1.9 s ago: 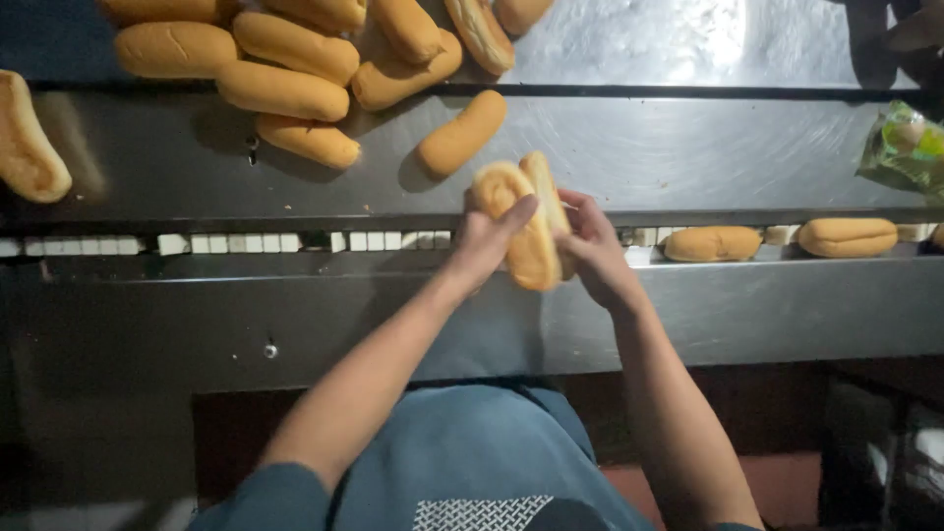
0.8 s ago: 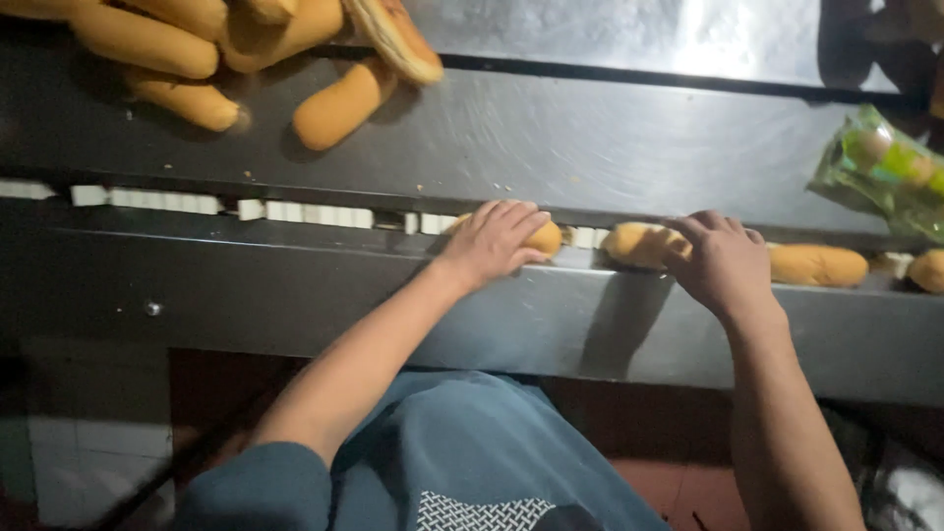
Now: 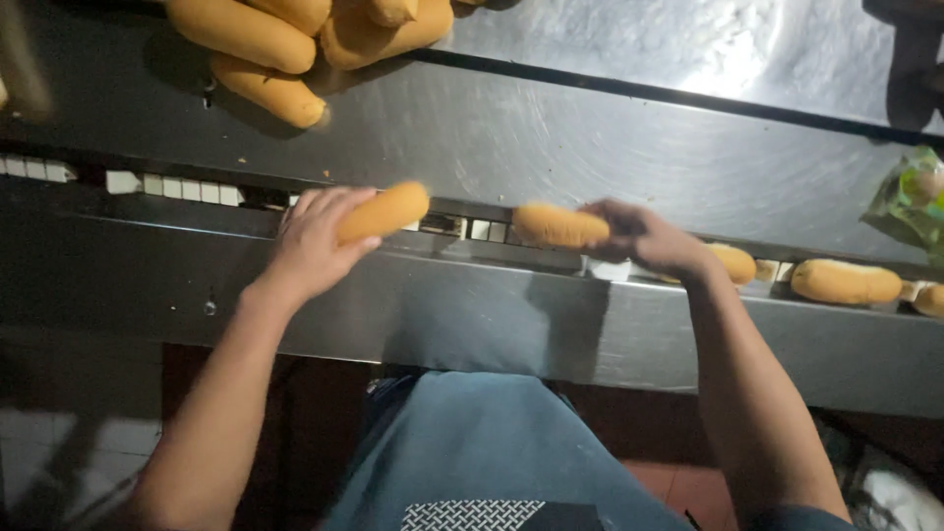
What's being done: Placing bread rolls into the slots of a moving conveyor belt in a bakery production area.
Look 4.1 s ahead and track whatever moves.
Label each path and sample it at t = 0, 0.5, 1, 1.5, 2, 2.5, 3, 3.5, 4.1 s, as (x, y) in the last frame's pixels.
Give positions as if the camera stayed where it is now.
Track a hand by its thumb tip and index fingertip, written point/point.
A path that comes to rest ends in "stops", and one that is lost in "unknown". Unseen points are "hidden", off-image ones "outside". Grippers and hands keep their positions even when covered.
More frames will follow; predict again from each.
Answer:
golden bread roll: (376, 214) (477, 244) (693, 276) (693, 276) (693, 276) (693, 276) (693, 276) hidden hidden
golden bread roll: (561, 226) (633, 262) (702, 273) (702, 273) (702, 273) hidden hidden hidden hidden
golden bread roll: (268, 90) (268, 90) (260, 112) (303, 211) (413, 235) (404, 304) stops
golden bread roll: (386, 35) (386, 35) (357, 49) (473, 217) (555, 249) (623, 266) stops
golden bread roll: (243, 32) (243, 32) (243, 32) (243, 32) (243, 32) (277, 76) (281, 161) (359, 200) (473, 232)
golden bread roll: (391, 9) (391, 9) (391, 9) (391, 9) (391, 9) (360, 43) (415, 178) (443, 249) (443, 249)
golden bread roll: (295, 12) (295, 12) (295, 12) (295, 12) (295, 12) (295, 12) (295, 12) (295, 12) (443, 100)
golden bread roll: hidden hidden hidden hidden hidden hidden (249, 61) (249, 61) (466, 59)
left hand: (375, 246)/(373, 192) (467, 261)/(465, 208) (309, 150)/(301, 90) (361, 231)/(344, 192) (444, 236)/(432, 208) (266, 109)/(247, 40) (293, 188)/(283, 143) (344, 229)/(355, 178) (476, 252)/(466, 213)
right hand: (587, 248)/(573, 217) (646, 259)/(654, 219) (399, 88)/(385, 15) (493, 241)/(493, 207) (550, 259)/(560, 213) (412, 44)/(380, 26) (436, 212)/(430, 157) (385, 191)/(403, 124) (471, 134)/(472, 95)

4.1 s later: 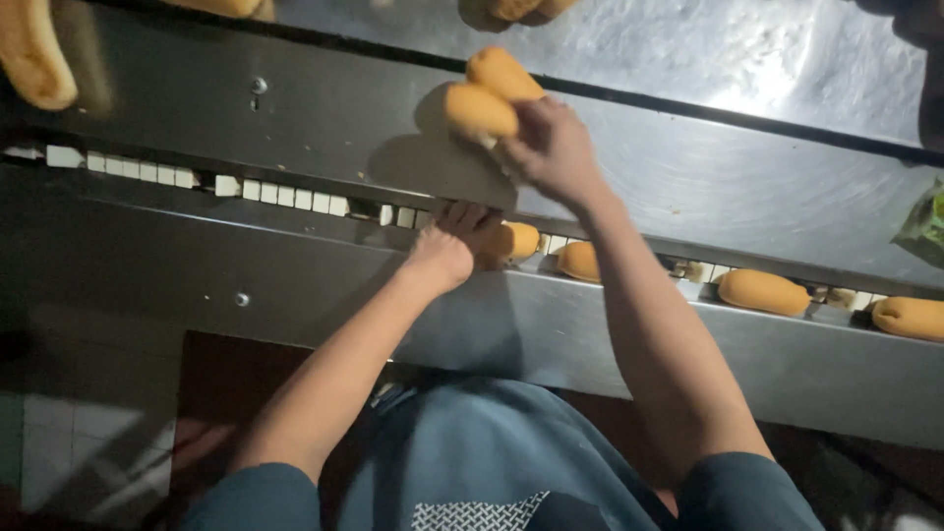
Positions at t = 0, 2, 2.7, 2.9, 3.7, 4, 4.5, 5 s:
golden bread roll: (481, 112) (744, 284) (744, 284) (744, 284) (744, 284) hidden hidden hidden
golden bread roll: (504, 74) (797, 289) (797, 289) (797, 289) (797, 289) (797, 289) (797, 289) hidden
golden bread roll: hidden outside (401, 153) (424, 238) (650, 260) stops
golden bread roll: hidden hidden (215, 108) (239, 223) (515, 233) stops
golden bread roll: hidden hidden (450, 100) (450, 100) (473, 85) (391, 127) (208, 211) (279, 169)
golden bread roll: hidden hidden (551, 80) (551, 80) (720, 64) (623, 101) (327, 239) (452, 199)
right hand: (505, 145)/(509, 108) (556, 9)/outside (491, 190)/(502, 129) (495, 260)/(506, 206) (669, 110)/(726, 86) (609, 147)/(629, 136) (448, 252)/(444, 220) (517, 149)/(574, 127)

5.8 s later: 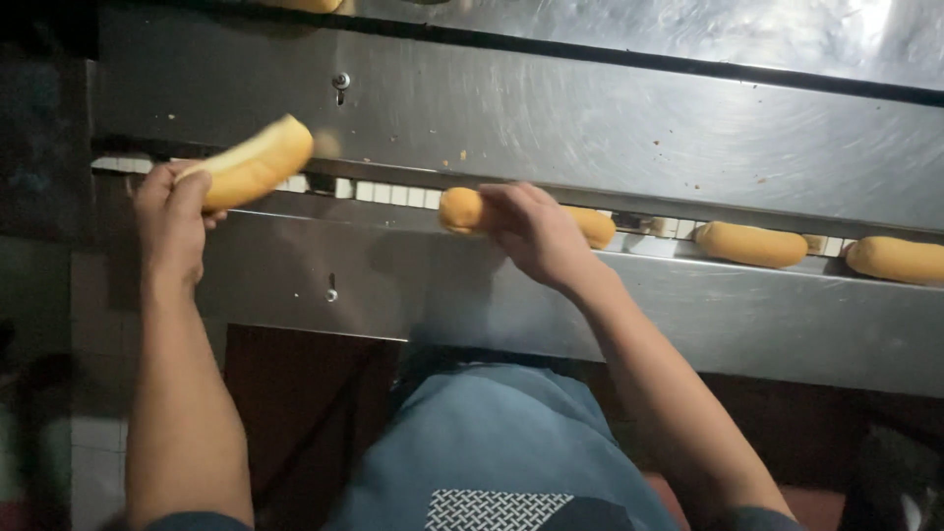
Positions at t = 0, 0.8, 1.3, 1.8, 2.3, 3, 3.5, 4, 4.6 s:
golden bread roll: (472, 209) (544, 228) (743, 180) (743, 180) (743, 180) (743, 180) hidden hidden hidden
long golden bread roll: (248, 165) (404, 206) (843, 256) (843, 256) (843, 256) (843, 256) (843, 256) (843, 256) hidden
golden bread roll: hidden hidden outside (514, 100) (399, 185) (884, 238) stops
golden bread roll: hidden hidden hidden (640, 22) (532, 205) (610, 229) stops
golden bread roll: hidden hidden hidden (364, 126) (364, 126) (364, 126) (409, 179) (320, 218) (655, 228)
golden bread roll: hidden hidden hidden (559, 38) (559, 38) (559, 38) (595, 102) (456, 224) (740, 202)
left hand: (202, 174)/(206, 165) (403, 225)/(386, 195) (448, 23)/outside (523, 126)/(514, 79) (420, 204)/(401, 169) (432, 154)/(418, 126) (409, 178)/(381, 151) (330, 203)/(326, 181) (467, 140)/(454, 121)
right hand: (497, 229)/(485, 192) (559, 246)/(549, 210) outside (660, 46)/(673, 27) (545, 239)/(551, 189) (582, 127)/(594, 81) (601, 140)/(616, 112) (469, 229)/(473, 195) (612, 121)/(623, 96)

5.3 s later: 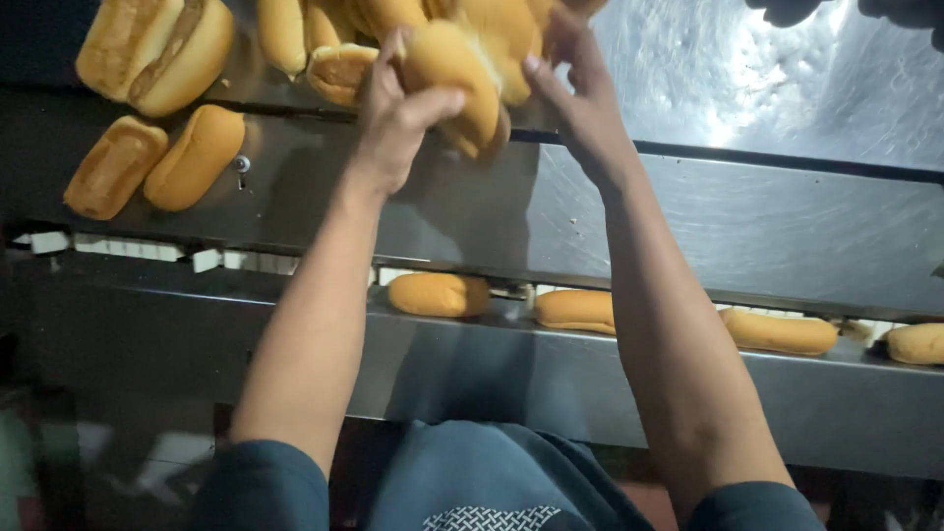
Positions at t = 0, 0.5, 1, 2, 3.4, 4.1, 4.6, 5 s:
golden bread roll: (195, 156) (195, 156) (195, 156) (170, 241) (329, 483) stops
golden bread roll: (115, 168) (115, 168) (115, 168) (115, 168) (59, 190) (39, 354) (204, 337) (698, 363)
golden bread roll: (450, 81) (353, 256) (246, 292) (465, 319) (465, 319) (465, 319) hidden hidden
golden bread roll: (509, 37) (435, 229) (413, 315) (607, 350) (607, 350) hidden hidden hidden
golden bread roll: (347, 74) (347, 74) (347, 74) (348, 269) outside stops
golden bread roll: hidden hidden hidden (545, 64) hidden (390, 306) (386, 297) (481, 304)
left hand: (461, 100)/(442, 55) (345, 227)/(326, 210) (243, 264)/(207, 250) (224, 252)/(187, 207) (178, 175)/(97, 122) (91, 265)/(64, 257) (266, 290)/(256, 262) (348, 178)/(322, 143)
right hand: (525, 67)/(537, 30) (461, 209)/(467, 204) (443, 319)/(444, 296) (422, 279)/(431, 232) unknown

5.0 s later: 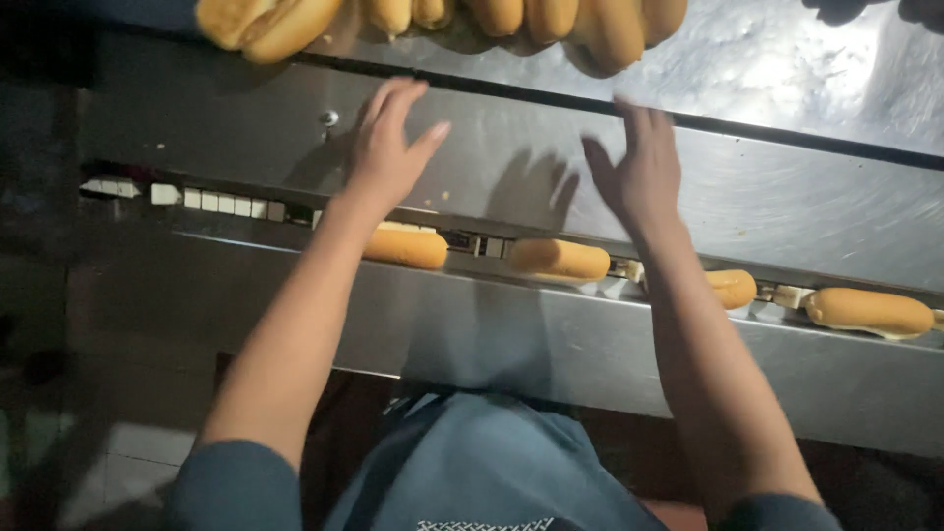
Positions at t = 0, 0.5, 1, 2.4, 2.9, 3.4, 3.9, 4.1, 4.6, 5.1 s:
golden bread roll: (612, 32) (606, 38) (515, 212) (544, 195) stops
golden bread roll: (664, 19) (664, 28) (564, 190) (843, 305) (843, 305) (843, 305) (843, 305) (843, 305) hidden hidden
golden bread roll: hidden hidden hidden (500, 2) (481, 142) (330, 231) (447, 244) stops
golden bread roll: hidden hidden hidden hidden (545, 141) (485, 265) (596, 261) stops
golden bread roll: hidden hidden hidden hidden hidden hidden (505, 72) (505, 72) (499, 149) (318, 230)
golden bread roll: hidden hidden hidden hidden (570, 53) (570, 53) (570, 53) (570, 53) (557, 98) (471, 249)
left hand: (446, 130)/(426, 95) (575, 76)/(550, 50) (532, 207)/(515, 175) outside (480, 125)/(461, 119) (337, 250)/(328, 209) (444, 208)/(437, 176) (502, 92)/(451, 43) (489, 179)/(480, 129) (306, 257)/(309, 215)
right hand: (588, 147)/(614, 105) (615, 110)/(630, 74) (541, 190)/(549, 171) outside (550, 124)/(553, 121) (507, 281)/(505, 235) (572, 218)/(589, 190) (590, 75)/(633, 52) (564, 126)/(583, 87) (501, 273)/(494, 239)

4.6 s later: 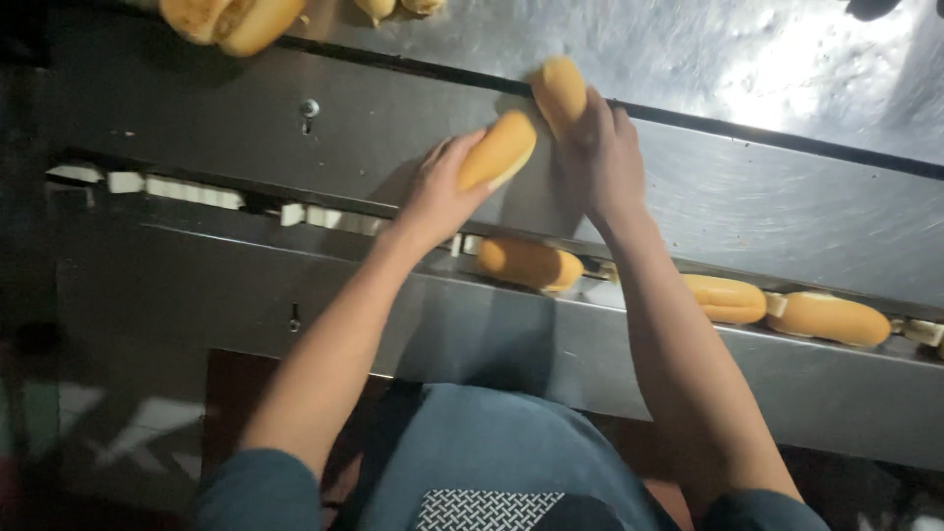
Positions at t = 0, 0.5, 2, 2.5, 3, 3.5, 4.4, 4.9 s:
golden bread roll: (496, 150) (288, 245) outside stops
golden bread roll: (561, 96) (463, 255) (719, 300) (719, 300) (719, 300) (719, 300) hidden hidden
golden bread roll: hidden hidden (597, 111) (637, 211) (585, 265) (649, 298) (781, 315) outside
golden bread roll: hidden hidden (405, 126) (374, 150) (397, 185) (522, 277) (541, 279) (791, 359)
golden bread roll: hidden hidden (439, 170) (385, 204) (434, 209) (552, 280) (879, 371) (879, 371)
left hand: (484, 183)/(476, 129) (291, 259)/(294, 215) (455, 154)/(424, 127) (518, 149)/(512, 88) (431, 183)/(384, 145) (518, 241)/(488, 212) (459, 229)/(420, 225) (553, 201)/(511, 188)
right hand: (566, 130)/(588, 87) (494, 282)/(487, 247) (566, 134)/(611, 95) (634, 230)/(649, 203) (611, 281)/(600, 257) (547, 257)/(547, 228) (729, 319)/(751, 289) (780, 265)/(790, 241)

